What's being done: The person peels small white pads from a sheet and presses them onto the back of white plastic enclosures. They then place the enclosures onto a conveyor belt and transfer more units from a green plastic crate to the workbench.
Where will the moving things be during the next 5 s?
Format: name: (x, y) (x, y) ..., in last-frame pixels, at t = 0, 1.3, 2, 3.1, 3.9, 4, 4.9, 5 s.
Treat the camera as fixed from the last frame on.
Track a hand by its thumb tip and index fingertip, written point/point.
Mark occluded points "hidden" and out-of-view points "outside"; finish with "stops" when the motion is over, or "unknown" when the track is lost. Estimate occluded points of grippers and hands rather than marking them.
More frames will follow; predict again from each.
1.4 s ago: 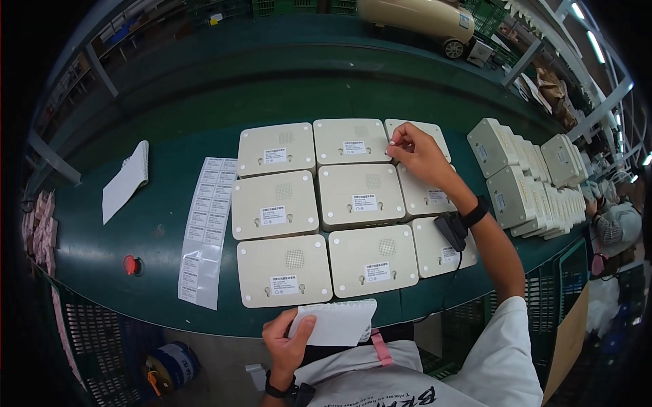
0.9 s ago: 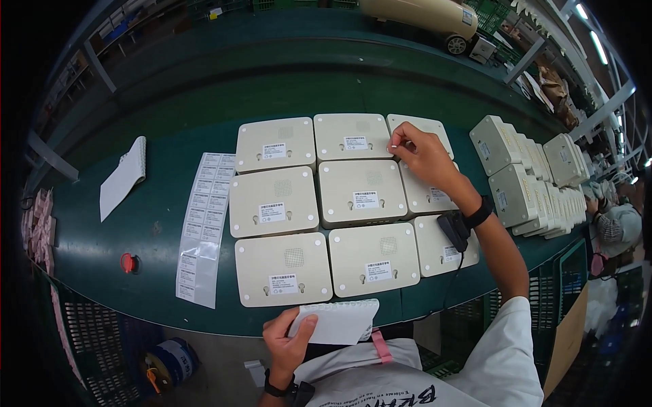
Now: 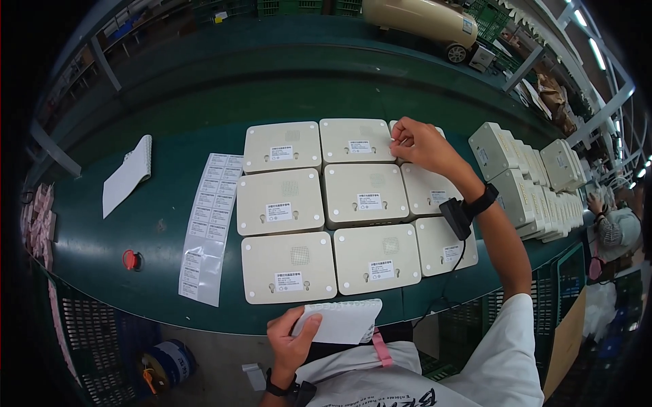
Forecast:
sheet of small white pads: (339, 322) (340, 322) (339, 321) (356, 330) (360, 324) (362, 321) (347, 318) (348, 318)
small white round pad: (394, 141) (403, 152) stops
small white round pad: hidden hidden hidden hidden (370, 307) (372, 307) (449, 151) (449, 152)
left hand: (316, 316)/(312, 310) (316, 318)/(310, 309) (314, 317)/(310, 309) (357, 327)/(352, 312) (358, 323)/(344, 322) (359, 321)/(345, 320) (333, 316)/(323, 311) (333, 316)/(323, 310)
right hand: (393, 149)/(398, 139) (407, 150)/(407, 150) (413, 162)/(406, 154) (375, 324)/(373, 306) (384, 311)/(393, 308) (387, 312)/(396, 310) (447, 153)/(452, 152) (448, 154)/(453, 153)

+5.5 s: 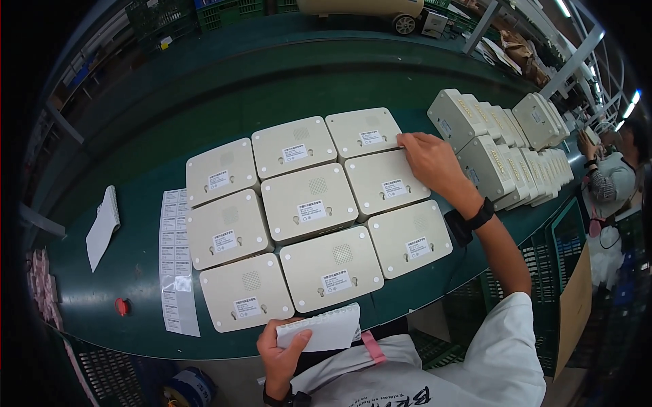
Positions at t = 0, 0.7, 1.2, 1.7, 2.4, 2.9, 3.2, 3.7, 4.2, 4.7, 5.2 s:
sheet of small white pads: (322, 330) (322, 329) (322, 329) (321, 330) (320, 331) (320, 330) (320, 334) (308, 345) (306, 347) (310, 334) (310, 335)
right hand: (409, 146)/(405, 141) (390, 112)/(390, 108) (386, 110)/(385, 111) (390, 115)/(387, 112) (395, 121)/(386, 107) (382, 107)/(385, 107) (395, 103)/(395, 106) (344, 330)/(330, 314) (336, 327)/(329, 320) (359, 126)/(355, 124) (338, 115)/(338, 116)

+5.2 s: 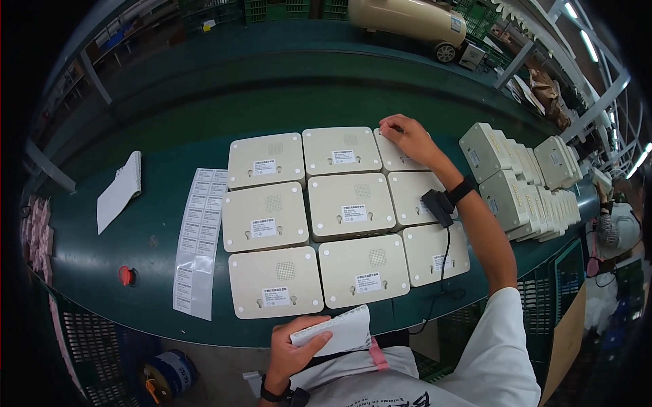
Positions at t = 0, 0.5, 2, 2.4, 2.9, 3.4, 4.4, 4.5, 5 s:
sheet of small white pads: (335, 332) (336, 331) (170, 278) (174, 264) (193, 280) stops
white plastic enclosure: (275, 282) (275, 282) (275, 282) (275, 282) (276, 283) (290, 297) (361, 185) (379, 157) (312, 44)
white plastic enclosure: (436, 253) (436, 253) (436, 253) (436, 253) (430, 250) (439, 259) (531, 215) (531, 205) (415, 63)
left hand: (329, 336)/(325, 320) (329, 336)/(325, 320) (121, 235)/(124, 223) (142, 230)/(125, 218) (256, 298)/(211, 263) (276, 322)/(227, 275) (236, 223)/(194, 152) (256, 197)/(226, 120) (285, 99)/(254, 43)
right hand: (384, 130)/(382, 130) (384, 132)/(383, 130) (432, 153)/(420, 143) (482, 281)/(473, 274) (452, 268)/(466, 231) (442, 283)/(468, 236) (472, 239)/(520, 198) (471, 227)/(519, 187) (392, 106)/(428, 71)

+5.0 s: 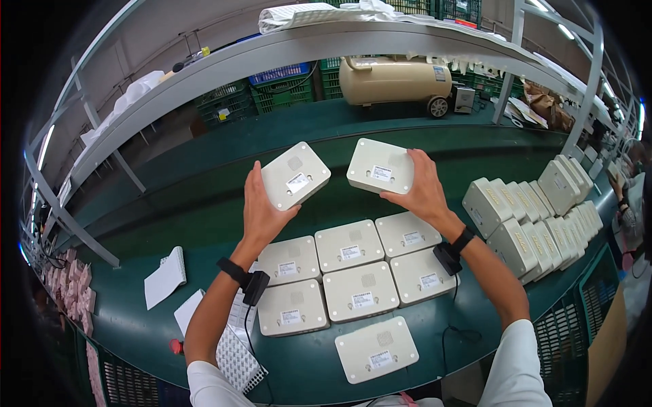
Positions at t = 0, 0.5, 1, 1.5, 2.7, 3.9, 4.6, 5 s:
white plastic enclosure: (294, 176) (303, 186) (303, 187) (349, 179) stops
white plastic enclosure: (381, 168) (346, 174) (352, 176) (398, 179) stops
white plastic enclosure: (360, 291) (360, 291) (360, 291) (360, 291) (269, 190) (279, 192) stops
white plastic enclosure: (423, 275) (423, 275) (423, 275) (423, 275) (466, 234) (439, 168) stops
white plastic enclosure: (287, 260) (287, 260) (287, 260) (287, 260) (287, 260) (284, 260) (223, 210) (242, 197)
white plastic enclosure: (348, 245) (348, 245) (348, 245) (348, 245) (348, 245) (346, 247) (319, 173) (328, 176)
left hand: (294, 206)/(257, 163) (311, 201)/(273, 181) (304, 182)/(296, 197) (319, 236)/(303, 211) (254, 197)/(260, 195) (280, 288)/(278, 245) (217, 216)/(224, 211) (236, 189)/(241, 197)
right hand: (385, 194)/(410, 151) (351, 182)/(381, 177) (352, 175)/(370, 181) (389, 179)/(395, 190) (483, 243)/(468, 231) (362, 267)/(347, 223) (320, 160)/(324, 173) (349, 202)/(359, 189)

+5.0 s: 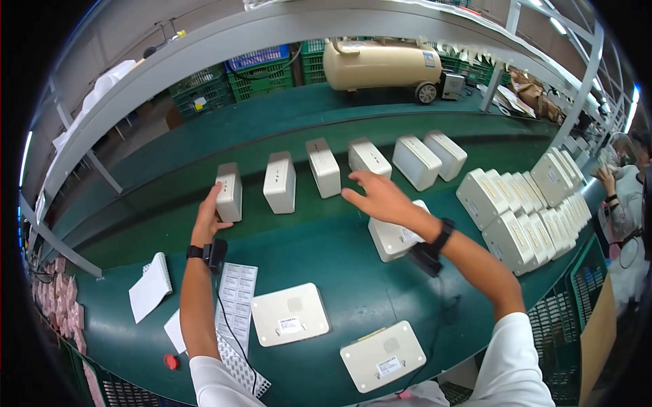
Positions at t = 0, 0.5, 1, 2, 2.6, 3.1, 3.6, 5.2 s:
white plastic enclosure: (383, 356) (383, 356) (383, 356) (383, 356) (377, 344) (214, 295) (153, 252) hidden
white plastic enclosure: (289, 314) (294, 312) (221, 276) (159, 229) stops
white plastic enclosure: (397, 233) (403, 229) (257, 200) (187, 216) stops
left hand: (221, 182)/(226, 190) (287, 335)/(279, 278) (220, 296)/(218, 261) (252, 289)/(245, 269) (359, 381)/(360, 336) (222, 332)/(203, 283) (159, 270)/(157, 246) (469, 291)/(514, 277)
right hand: (348, 194)/(356, 179) (419, 250)/(406, 202) (285, 194)/(283, 186) (209, 202)/(226, 208) (432, 276)/(419, 276) (241, 286)/(208, 262) (167, 237)/(147, 218) unknown

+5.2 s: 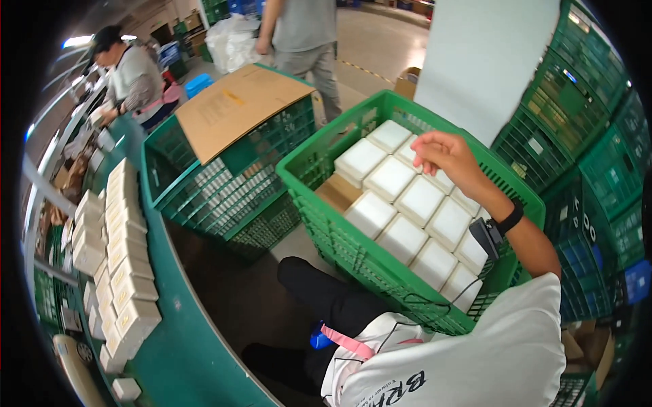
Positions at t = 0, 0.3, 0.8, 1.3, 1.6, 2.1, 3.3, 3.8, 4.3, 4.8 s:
white plastic enclosure: (369, 215) (369, 215) (362, 227) (366, 228) (366, 224) (359, 180) outside outside outside outside
white plastic enclosure: (461, 288) (461, 288) (464, 288) (461, 276) (465, 270) (485, 271) (195, 354) outside (195, 406) (186, 391)
left hand: outside (269, 256)/(269, 238) (363, 230)/(348, 215) (370, 225)/(351, 222) (371, 224)/(355, 218) (367, 179)/(351, 174) outside outside outside outside
right hand: (420, 148)/(413, 150) (495, 208)/(495, 205) (470, 295)/(477, 294) (473, 285)/(469, 295) (468, 289)/(486, 297) (492, 286)/(499, 287) (186, 355)/(170, 333) outside (209, 381)/(202, 402) (196, 363)/(180, 380)

